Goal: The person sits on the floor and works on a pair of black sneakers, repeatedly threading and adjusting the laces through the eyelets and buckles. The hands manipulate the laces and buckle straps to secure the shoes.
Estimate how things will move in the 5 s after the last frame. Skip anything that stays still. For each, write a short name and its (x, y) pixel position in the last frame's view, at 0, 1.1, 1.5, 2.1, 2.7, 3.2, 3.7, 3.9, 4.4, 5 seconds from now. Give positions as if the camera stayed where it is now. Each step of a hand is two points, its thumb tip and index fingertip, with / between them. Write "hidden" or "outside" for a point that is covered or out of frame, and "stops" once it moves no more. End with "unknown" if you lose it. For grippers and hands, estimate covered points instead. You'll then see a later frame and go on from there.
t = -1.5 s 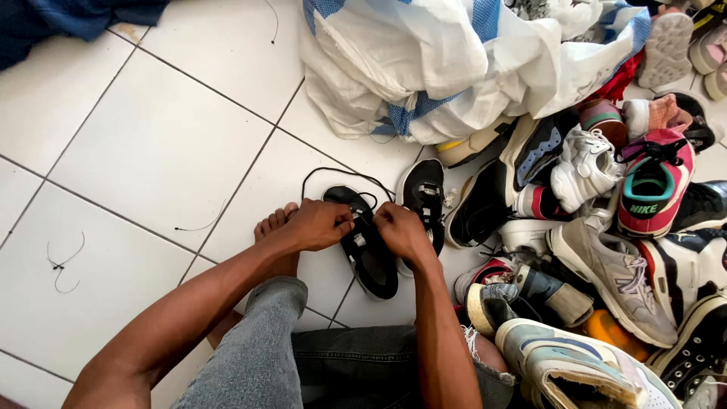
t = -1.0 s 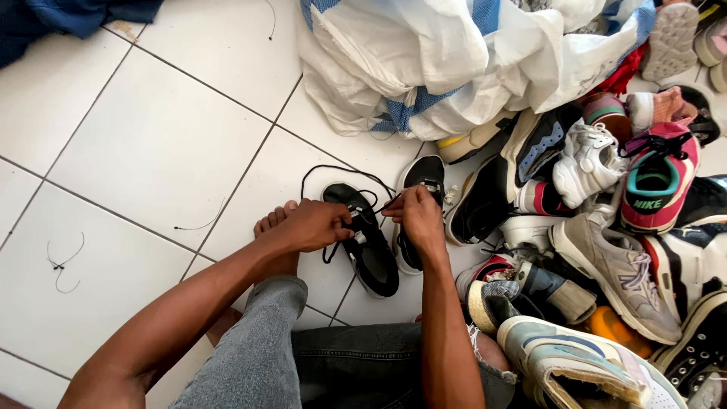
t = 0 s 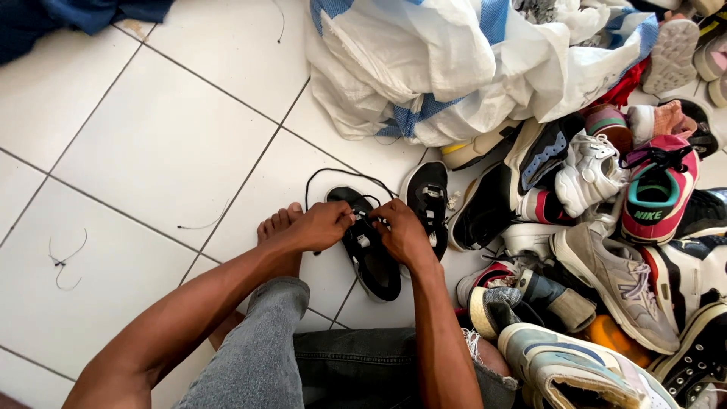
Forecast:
left hand: (352, 211)/(351, 221) (351, 219)/(351, 223) (354, 216)/(353, 223) (352, 217)/(352, 227) (358, 217)/(357, 225) (363, 221)/(360, 228) (359, 226)/(361, 223) (355, 234)/(361, 220) (325, 234)/(340, 217) (348, 235)/(351, 230)
right hand: (377, 222)/(370, 217) (409, 202)/(392, 209) (408, 202)/(401, 207) (370, 223)/(380, 204) (375, 216)/(374, 210) (381, 211)/(380, 213) (382, 208)/(383, 214) (389, 206)/(387, 212) (398, 200)/(395, 207) (409, 198)/(405, 203)

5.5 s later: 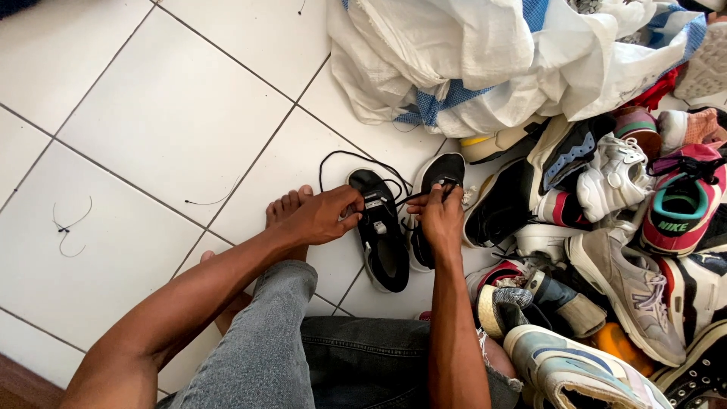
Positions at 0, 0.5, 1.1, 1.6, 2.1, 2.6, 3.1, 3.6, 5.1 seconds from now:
left hand: (361, 217)/(362, 209) (357, 217)/(366, 205) (365, 213)/(367, 210) (373, 212)/(372, 209) (368, 205)/(369, 205) (366, 208)/(368, 208) (368, 211)/(368, 209) (366, 203)/(369, 204) (356, 208)/(366, 207)
right hand: (437, 186)/(432, 190) (450, 184)/(445, 190) (448, 197)/(479, 175) (400, 208)/(394, 198) (400, 209)/(397, 207) (400, 209)/(397, 207) (400, 210)/(396, 207) (397, 209)/(394, 207) (389, 212)/(390, 212)

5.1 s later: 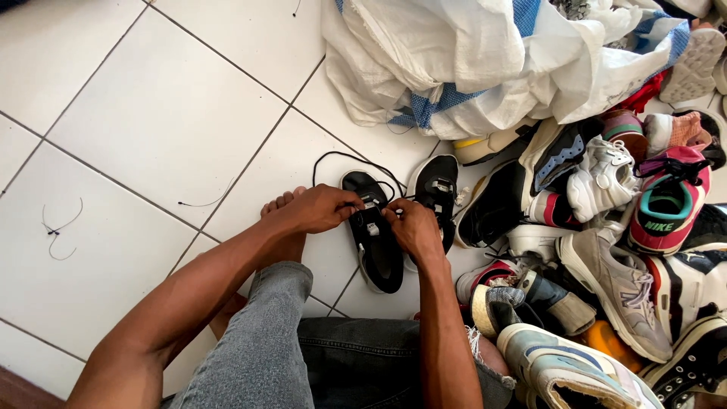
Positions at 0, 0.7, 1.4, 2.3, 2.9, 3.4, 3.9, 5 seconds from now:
black shoelace: (375, 166) (370, 159) (382, 166) (387, 159) (382, 157) (384, 162) (382, 161) (407, 166)
left hand: (352, 209)/(361, 208) (355, 193)/(360, 191) (390, 199)/(392, 197) (392, 174)/(393, 174) (387, 172)/(385, 176) (370, 155)/(386, 149) (389, 174)/(386, 179) (398, 168)/(406, 177)
right hand: (385, 212)/(385, 213) (388, 192)/(400, 182) (406, 184)/(407, 171) (384, 192)/(384, 181) (386, 192)/(387, 188) (389, 194)/(389, 183) (387, 195)/(386, 191) (415, 174)/(404, 165)

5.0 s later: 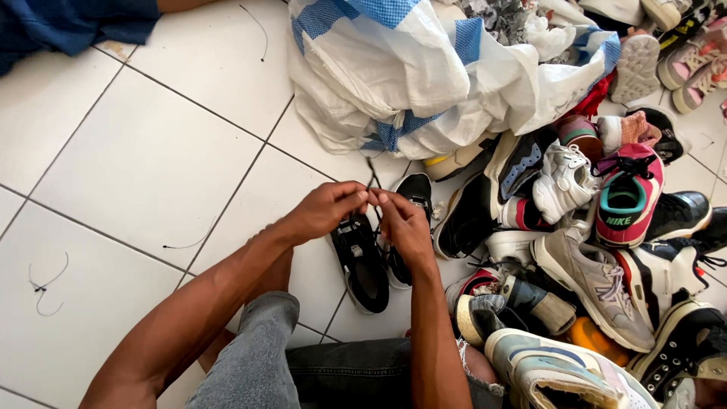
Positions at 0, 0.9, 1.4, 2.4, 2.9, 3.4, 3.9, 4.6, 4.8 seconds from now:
black shoelace: (375, 191) (395, 219) (393, 217) (372, 203) (366, 195) (365, 200) (369, 193) (367, 202) (367, 201)
left hand: (366, 194)/(375, 200) (386, 218)/(388, 231) (390, 221)/(392, 233) (374, 186)/(374, 186) (358, 178)/(370, 176) (366, 180)/(368, 189) (366, 184)/(378, 184) (373, 206)/(371, 211) (371, 198)/(370, 205)
right hand: (383, 197)/(372, 189) (422, 188)/(433, 184) (417, 187)/(433, 181) (368, 223)/(387, 213) (376, 227)/(388, 216) (370, 236)/(383, 225) (374, 212)/(374, 192) (371, 218)/(370, 219) (372, 220)/(371, 222)

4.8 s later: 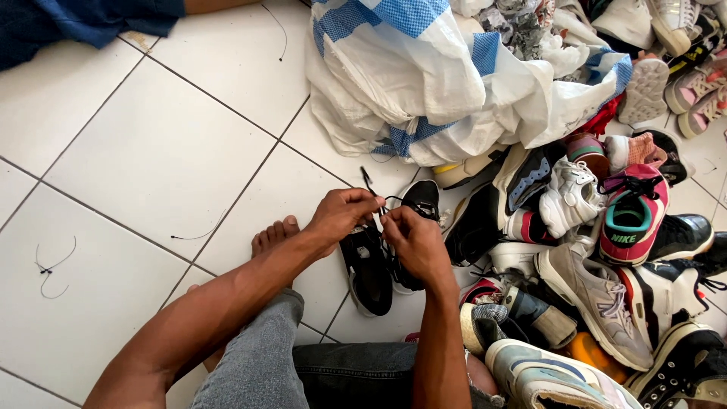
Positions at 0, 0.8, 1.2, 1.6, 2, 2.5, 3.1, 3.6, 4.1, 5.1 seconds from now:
black shoelace: (378, 204) (379, 201) (388, 200) (390, 215) (391, 225) (397, 211) (409, 216) (414, 224) (414, 224) (386, 205)
left hand: (383, 201)/(380, 208) (372, 181)/(380, 165) (388, 202)/(398, 186) (399, 224)/(398, 223) (388, 216)/(398, 205) (377, 203)/(387, 193) (344, 250)/(390, 223) (407, 234)/(409, 238) (383, 246)/(385, 244) (372, 226)/(373, 224)
right hand: (383, 223)/(381, 225) (396, 228)/(391, 229) (389, 217)/(387, 211) (393, 239)/(392, 239) (403, 257)/(398, 259) (425, 240)/(420, 238) (458, 212)/(459, 205) (432, 213)/(435, 203) (472, 200)/(478, 193) (380, 209)/(382, 211)

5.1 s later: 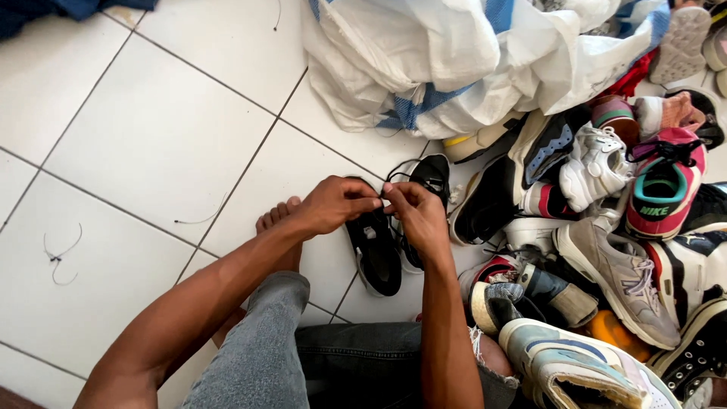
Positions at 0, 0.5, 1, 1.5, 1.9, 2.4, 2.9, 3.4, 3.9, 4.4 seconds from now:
black shoelace: (392, 182) (386, 174) (385, 173) stops
left hand: (377, 204)/(378, 202) (370, 205)/(369, 207) (366, 205)/(366, 207) (361, 228)/(348, 237) (360, 232)/(349, 239) (358, 233)/(350, 239) (359, 234)/(352, 238) (357, 233)/(353, 236) (357, 235)/(352, 237) (349, 223)/(347, 227)
right hand: (386, 187)/(388, 189) (384, 195)/(382, 185) (381, 204)/(376, 200) (374, 220)/(369, 219) (368, 223)/(361, 219) (363, 226)/(358, 220) (361, 225)/(361, 216) (361, 223)/(358, 216) stops

